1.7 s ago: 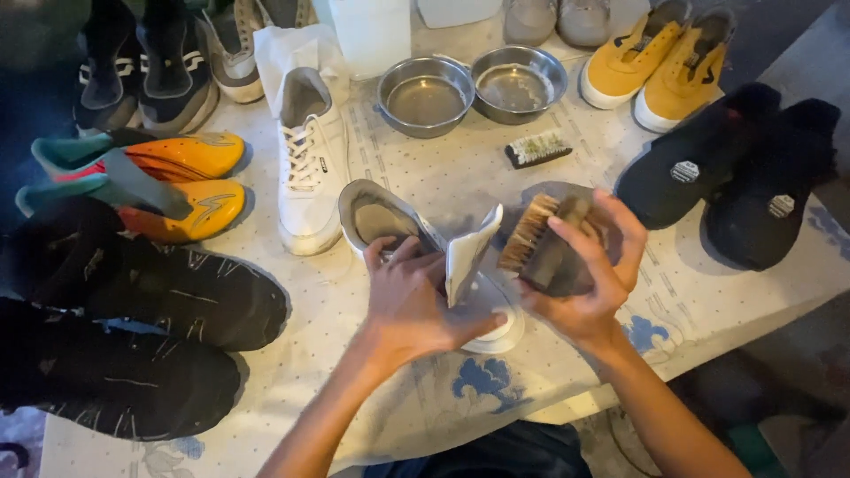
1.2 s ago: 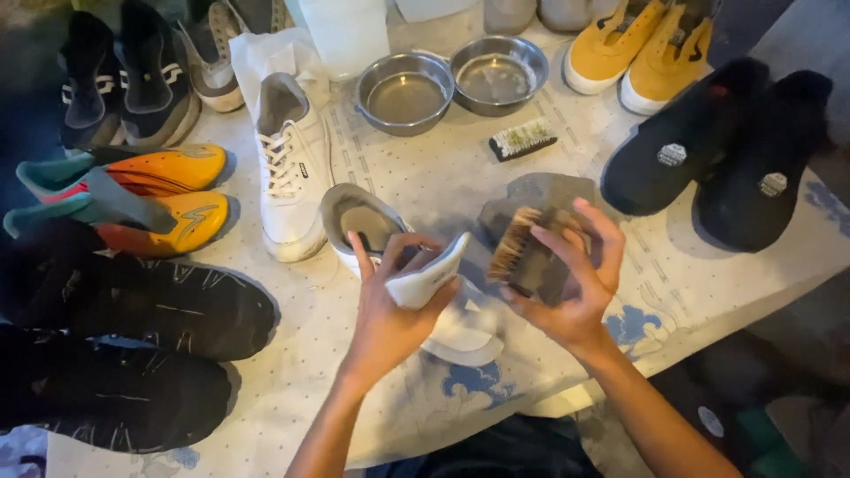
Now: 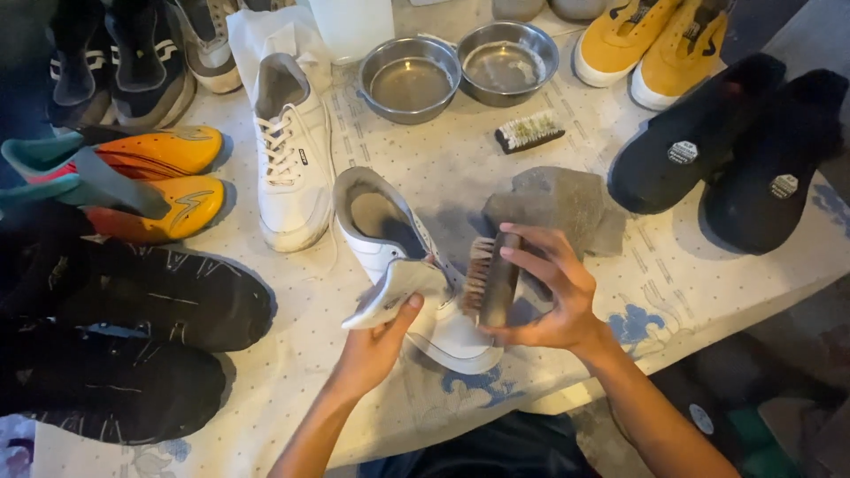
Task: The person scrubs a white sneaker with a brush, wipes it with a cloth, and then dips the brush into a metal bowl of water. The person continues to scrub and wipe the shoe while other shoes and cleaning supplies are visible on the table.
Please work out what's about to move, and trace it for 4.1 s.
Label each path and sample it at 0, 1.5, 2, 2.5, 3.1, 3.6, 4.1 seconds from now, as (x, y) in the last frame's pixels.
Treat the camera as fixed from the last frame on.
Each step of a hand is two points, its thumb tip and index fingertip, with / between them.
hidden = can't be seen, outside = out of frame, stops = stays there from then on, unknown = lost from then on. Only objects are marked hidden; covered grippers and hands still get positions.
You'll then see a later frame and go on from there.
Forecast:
white sneaker without laces: (416, 275) (408, 283) (404, 282) (394, 269) (408, 258) (407, 255) (409, 247)
wooden brush with brown bristles: (491, 280) (459, 269) (455, 278) (433, 284) (468, 250) (443, 289) (444, 284)
left hand: (431, 298)/(425, 266) (377, 330)/(391, 236) (375, 316)/(383, 228) (391, 316)/(375, 222) (430, 312)/(385, 225) (434, 323)/(393, 231) (430, 316)/(392, 227)
right hand: (477, 327)/(504, 252) (438, 322)/(449, 250) (427, 316)/(459, 255) (407, 311)/(438, 252) (435, 275)/(480, 214) (416, 309)/(454, 246) (434, 300)/(469, 241)

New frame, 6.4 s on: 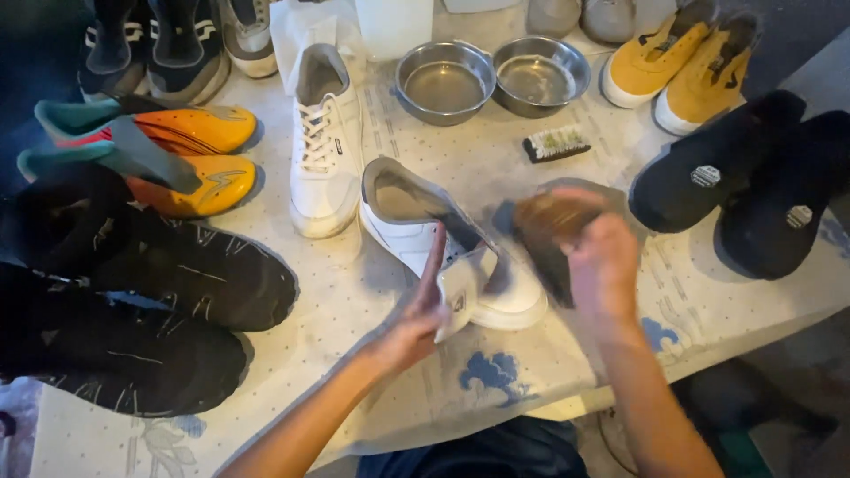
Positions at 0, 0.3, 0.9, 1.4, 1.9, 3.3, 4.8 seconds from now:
white sneaker without laces: (449, 252) (453, 254) (456, 251) (465, 251) (447, 237) (443, 240) (441, 233)
wooden brush with brown bristles: (555, 216) (559, 145) (511, 167) stops
gray cloth: (558, 250) (558, 250) (558, 250) (583, 244) (514, 257) (471, 263) (474, 237)
left hand: (451, 299)/(440, 227) (491, 365)/(448, 237) (487, 354)/(446, 231) (471, 276)/(457, 185) (438, 195)/(476, 156) (432, 196)/(453, 154) (431, 171)/(483, 158)
right hand: (595, 222)/(557, 188) (594, 125)/(557, 133) (557, 152)/(561, 179) (591, 231)/(616, 190) (488, 275)/(513, 227) (459, 282)/(465, 242) (473, 246)/(474, 188)

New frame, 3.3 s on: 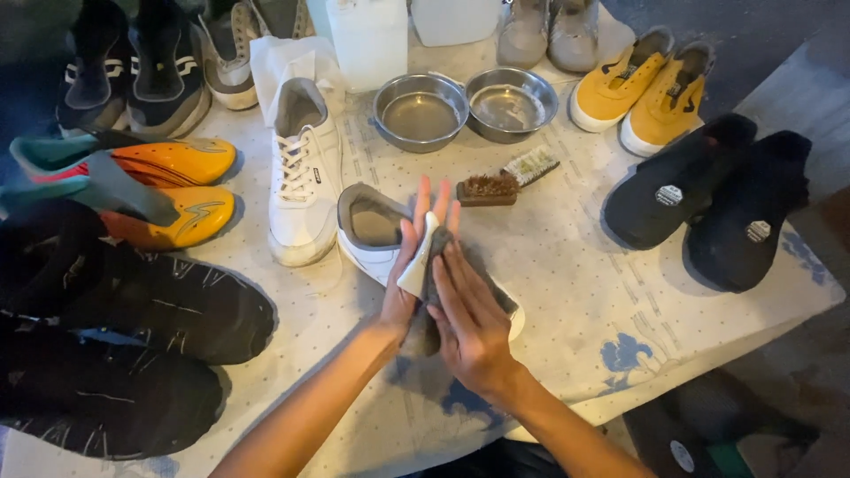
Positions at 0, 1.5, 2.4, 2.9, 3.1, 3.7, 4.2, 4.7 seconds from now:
white sneaker without laces: (418, 263) (417, 255) (413, 261) (429, 260) (420, 265) (409, 291) (402, 288) (391, 293)
gray cloth: (445, 285) (447, 259) (457, 247) (512, 253) (472, 273) (478, 289) (476, 305) (423, 283)
left hand: (405, 221)/(426, 178) (405, 195)/(456, 182) (394, 208)/(468, 213) (470, 293)/(388, 206) (445, 276)/(398, 207) (386, 243)/(364, 206) (416, 247)/(401, 189) (436, 232)/(443, 183)
right hand: (434, 304)/(438, 265) (447, 269)/(445, 212) (491, 189)/(463, 161) (548, 261)/(531, 199) (461, 260)/(458, 234) (472, 310)/(504, 276) (441, 327)/(435, 308) (403, 274)/(397, 263)

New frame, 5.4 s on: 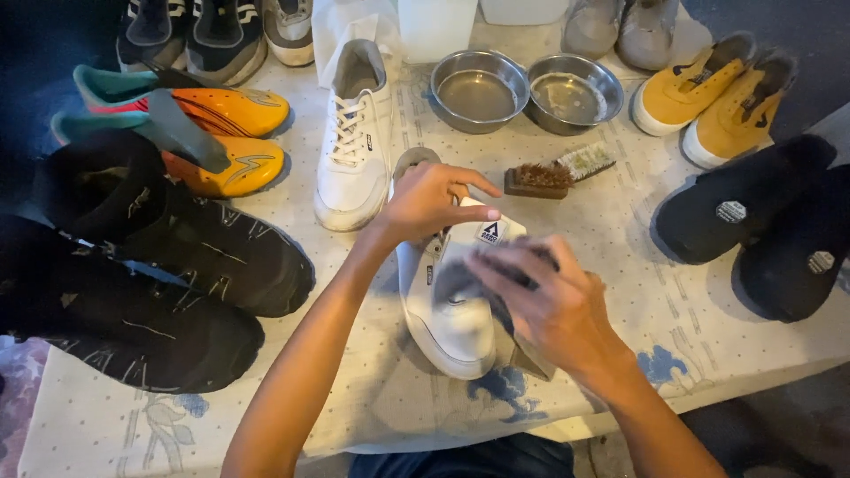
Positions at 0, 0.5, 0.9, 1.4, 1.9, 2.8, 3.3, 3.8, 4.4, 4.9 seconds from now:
white sneaker without laces: (445, 266) (448, 261) (443, 264) (444, 268) (448, 267) (456, 262) (464, 266) (456, 268) (460, 271) (459, 274)
gray cloth: (491, 279) (489, 300) (486, 273) (499, 281) (502, 289) (502, 290) (544, 296) (552, 315) (555, 317) (574, 281)
left hand: (501, 212)/(500, 189) (501, 205)/(504, 194) (499, 209)/(503, 184) (475, 237)/(521, 164) (465, 223)/(519, 185) (476, 227)/(526, 170) (470, 230)/(529, 179) (450, 236)/(478, 231) (462, 237)/(475, 234) (480, 246)/(534, 224)
right hand: (491, 280)/(475, 270) (480, 311)/(444, 302) (468, 286)/(445, 274) (490, 280)/(477, 274) (504, 312)/(483, 294) (492, 305)/(472, 297) (561, 277)/(538, 261) (548, 302)/(528, 301) (517, 330)/(499, 308) (550, 285)/(558, 242)

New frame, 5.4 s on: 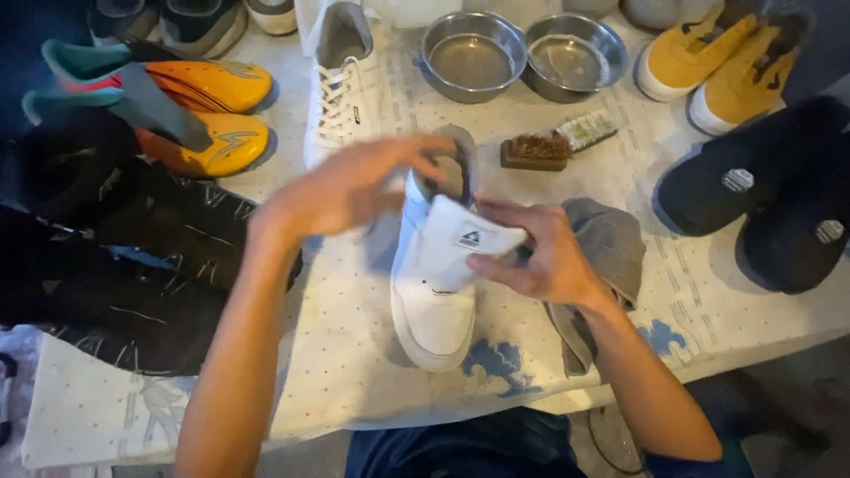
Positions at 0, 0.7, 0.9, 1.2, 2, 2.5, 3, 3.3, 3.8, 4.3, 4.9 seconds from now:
white sneaker without laces: (436, 252) (457, 247) (458, 245) (458, 250) (462, 257) (459, 249) (454, 234) (468, 254) (462, 250) (466, 273) (420, 233)
wooden brush with brown bristles: (535, 151) (535, 151) (535, 151) (535, 151) (535, 151) (535, 151) (535, 151) (535, 151) (544, 147) (589, 100) (615, 83)
left hand: (413, 196)/(456, 153) (436, 265)/(405, 203) (445, 262)/(409, 201) (459, 255)/(407, 164) (471, 223)/(477, 139) (455, 216)/(469, 136) (463, 176)/(483, 149) (433, 185)/(452, 153) (371, 198)/(439, 139) (386, 289)/(420, 179) (415, 270)/(338, 122)
right hand: (466, 262)/(466, 215) (500, 233)/(521, 177) (500, 236)/(534, 183) (459, 254)/(468, 200) (510, 244)/(482, 179) (463, 304)/(480, 222) (479, 323)/(481, 219) (541, 198)/(545, 132) (548, 170)/(547, 130) (585, 109)/(590, 91) (621, 95)/(612, 73)

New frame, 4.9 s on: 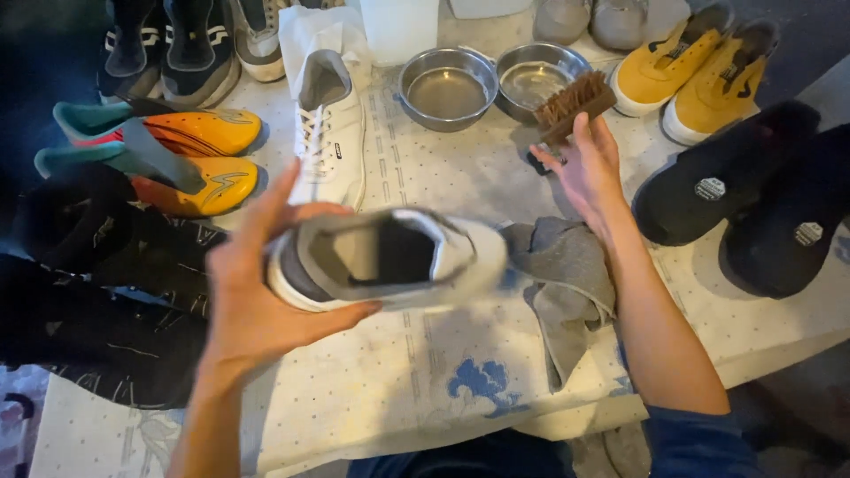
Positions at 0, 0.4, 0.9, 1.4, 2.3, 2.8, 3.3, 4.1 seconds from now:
white sneaker without laces: (388, 260) (414, 219) (420, 271) (397, 197) (416, 218) stops
wooden brush with brown bristles: (574, 108) (568, 114) (553, 120) (548, 121) (477, 46) (443, 79) (447, 68) (455, 47)
left hand: (377, 297)/(289, 168) (431, 235)/(377, 160) (455, 373)/(476, 308) (459, 240)/(471, 219) (381, 278)/(389, 228) (369, 264)/(383, 229) (366, 260)/(381, 226) (367, 245)/(368, 221)
right hand: (579, 119)/(571, 98) (573, 120)/(565, 100) (560, 125)/(546, 108) (554, 113)/(554, 94) (474, 51)/(473, 24) (444, 87)/(436, 71) unknown

